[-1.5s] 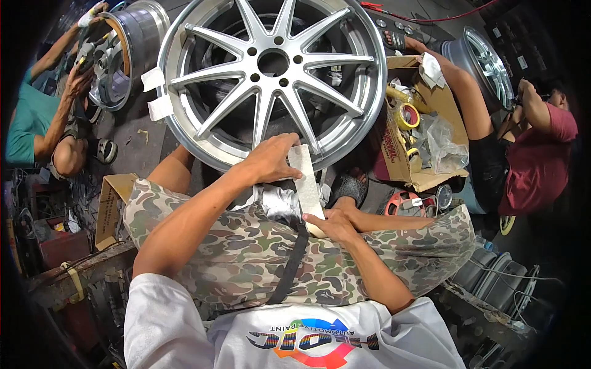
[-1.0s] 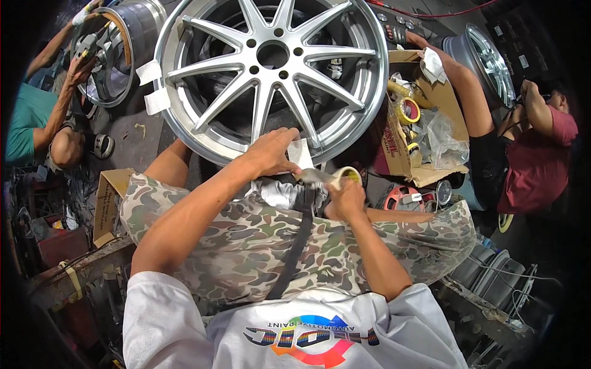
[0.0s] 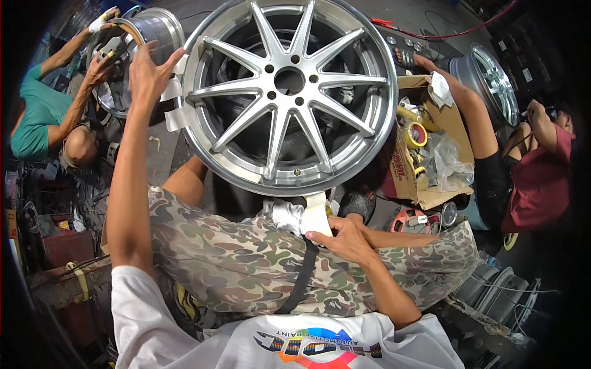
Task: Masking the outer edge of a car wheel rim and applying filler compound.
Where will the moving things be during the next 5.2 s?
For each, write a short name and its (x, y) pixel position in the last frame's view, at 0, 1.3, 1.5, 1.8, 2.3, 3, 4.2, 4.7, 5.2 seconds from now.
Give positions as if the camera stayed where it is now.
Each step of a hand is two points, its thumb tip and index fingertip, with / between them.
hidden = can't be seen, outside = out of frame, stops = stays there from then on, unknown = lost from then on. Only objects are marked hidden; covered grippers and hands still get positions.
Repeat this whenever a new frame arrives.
masking tape roll: (319, 232) (328, 238) (344, 201) (363, 203) (348, 217) (346, 215) (327, 235) (366, 209) (320, 216)
piece of masking tape: hidden (315, 180) (315, 180) (316, 181) (187, 38) (197, 37) stops
piece of masking tape: hidden hidden hidden hidden hidden hidden (316, 179) (318, 180) (311, 162)
left hand: (191, 56)/(161, 48) (313, 194)/(309, 168) (312, 196)/(309, 169) (313, 180)/(308, 165) (198, 39)/(177, 38) (337, 218)/(327, 178) (314, 192)/(306, 166) (314, 194)/(309, 166) (303, 156)/(296, 156)
right hand: (311, 236)/(318, 233) (315, 227)/(330, 238) (326, 212)/(338, 213) (345, 214)/(359, 212) (332, 226)/(345, 226) (346, 196)/(345, 216) (316, 221)/(321, 232) (342, 213)/(355, 212) (325, 218)/(330, 207)

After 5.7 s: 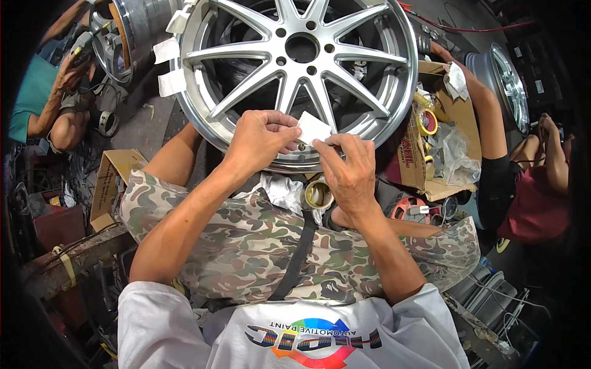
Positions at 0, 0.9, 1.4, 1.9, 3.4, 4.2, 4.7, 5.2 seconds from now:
piece of masking tape: (313, 129) (262, 150) (269, 146) (272, 143) (268, 134) (271, 135) stops
left hand: (298, 130)/(295, 129) (253, 180)/(253, 167) (244, 184)/(251, 170) (246, 178)/(250, 167) (248, 170)/(252, 161) (247, 170)/(254, 159) (251, 166)/(253, 158) (244, 170)/(251, 158)
right hand: (322, 158)/(318, 144) (287, 190)/(279, 175) (292, 184)/(285, 169) (291, 179)/(285, 167) (287, 173)/(284, 164) (293, 175)/(289, 164) stops

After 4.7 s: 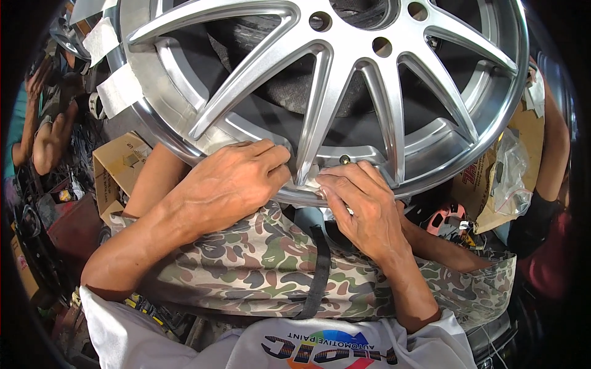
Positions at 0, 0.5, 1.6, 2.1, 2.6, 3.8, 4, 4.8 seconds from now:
left hand: (269, 187)/(272, 176) (260, 198)/(269, 180) (266, 194)/(264, 186) (263, 198)/(269, 181) (263, 197)/(266, 186) (262, 191)/(277, 169) (266, 188)/(282, 167) (292, 263)/(292, 253)
right hand: (331, 196)/(326, 182) (325, 198)/(321, 184) (329, 197)/(324, 183) (329, 198)/(324, 183) (329, 200)/(323, 184) (376, 170)/(378, 158) (380, 140)/(384, 128) (343, 233)/(340, 224)

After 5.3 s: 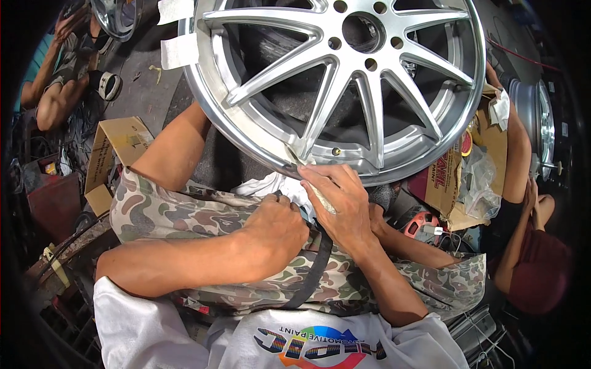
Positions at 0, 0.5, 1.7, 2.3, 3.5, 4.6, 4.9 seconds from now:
knife with tape-wrapped handle: (315, 189) (321, 191) (317, 189) (374, 232) (359, 245) (346, 229) (330, 224)
piece of masking tape: (179, 52) (179, 52) (179, 52) (179, 52) (179, 52) (315, 171) (311, 177)
left hand: (281, 239)/(282, 231) (280, 239)/(282, 228) (259, 179)/(246, 177) (286, 192)/(299, 157) (252, 138)/(241, 132) (303, 158)/(296, 166) (298, 164)/(292, 176)
right hand: (308, 188)/(303, 169) (312, 188)/(308, 169) (309, 186)/(306, 169) (361, 223)/(363, 206) (350, 245)/(349, 231) (343, 215)/(347, 196) (335, 205)/(330, 188)

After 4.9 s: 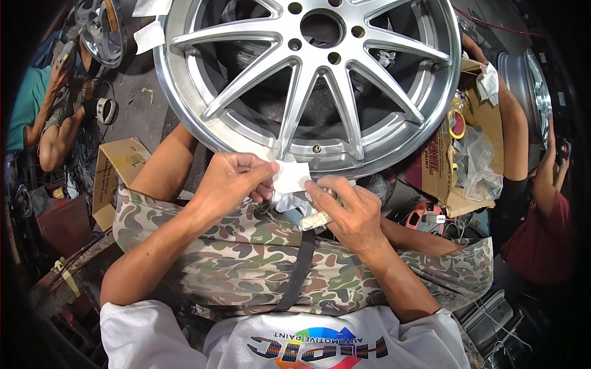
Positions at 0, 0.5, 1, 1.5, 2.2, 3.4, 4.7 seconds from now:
knife with tape-wrapped handle: (316, 220) (295, 207) (296, 204) (305, 205) (311, 198) (309, 191) (339, 196)
piece of masking tape: (292, 176) (283, 170) (288, 164) (298, 166) (302, 162) (299, 163) (289, 161)
left hand: (277, 165)/(275, 178) (268, 162)/(255, 165) (264, 196)/(274, 175) (269, 200)/(286, 178) (271, 194)/(280, 170) (272, 193)/(286, 164) (270, 213)/(286, 177)
right hand: (320, 202)/(311, 185) (307, 194)/(299, 180) (308, 193)/(302, 180) (318, 198)/(313, 178) (323, 195)/(315, 171) (321, 190)/(315, 174) (329, 196)/(322, 174)

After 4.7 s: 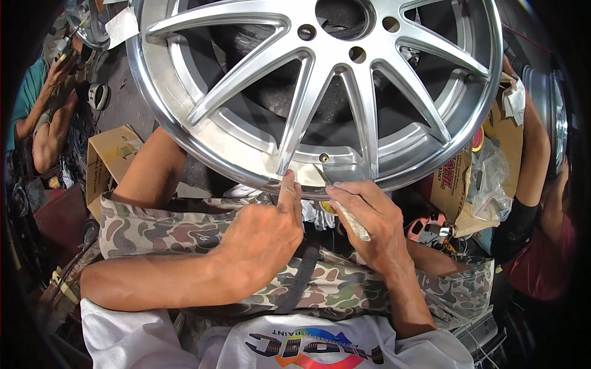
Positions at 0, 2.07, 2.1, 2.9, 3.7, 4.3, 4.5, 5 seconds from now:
silver ten-spoke wheel rim: (332, 51) (332, 51) (332, 51) (338, 22) (333, 42) (333, 41) (324, 38) (324, 38)
knife with tape-wrapped handle: (347, 215) (473, 358) (474, 359) (504, 114) (495, 116) (475, 141) (483, 150) (336, 256)
piece of masking tape: (122, 27) (122, 27) (122, 27) (122, 27) (122, 27) outside outside (299, 215)
left hand: (269, 226)/(290, 185) (325, 177)/(314, 162) (329, 176)/(317, 160) (177, 60)/(172, 74) (162, 33)/(157, 54) outside/(150, 9) outside (271, 144)/(282, 160)
right hand: (336, 212)/(331, 189) (470, 346)/(483, 345) (473, 347)/(485, 344) (498, 109)/(494, 112) (483, 109)/(471, 115) (469, 140)/(465, 139) (479, 155)/(476, 148) (331, 224)/(347, 215)

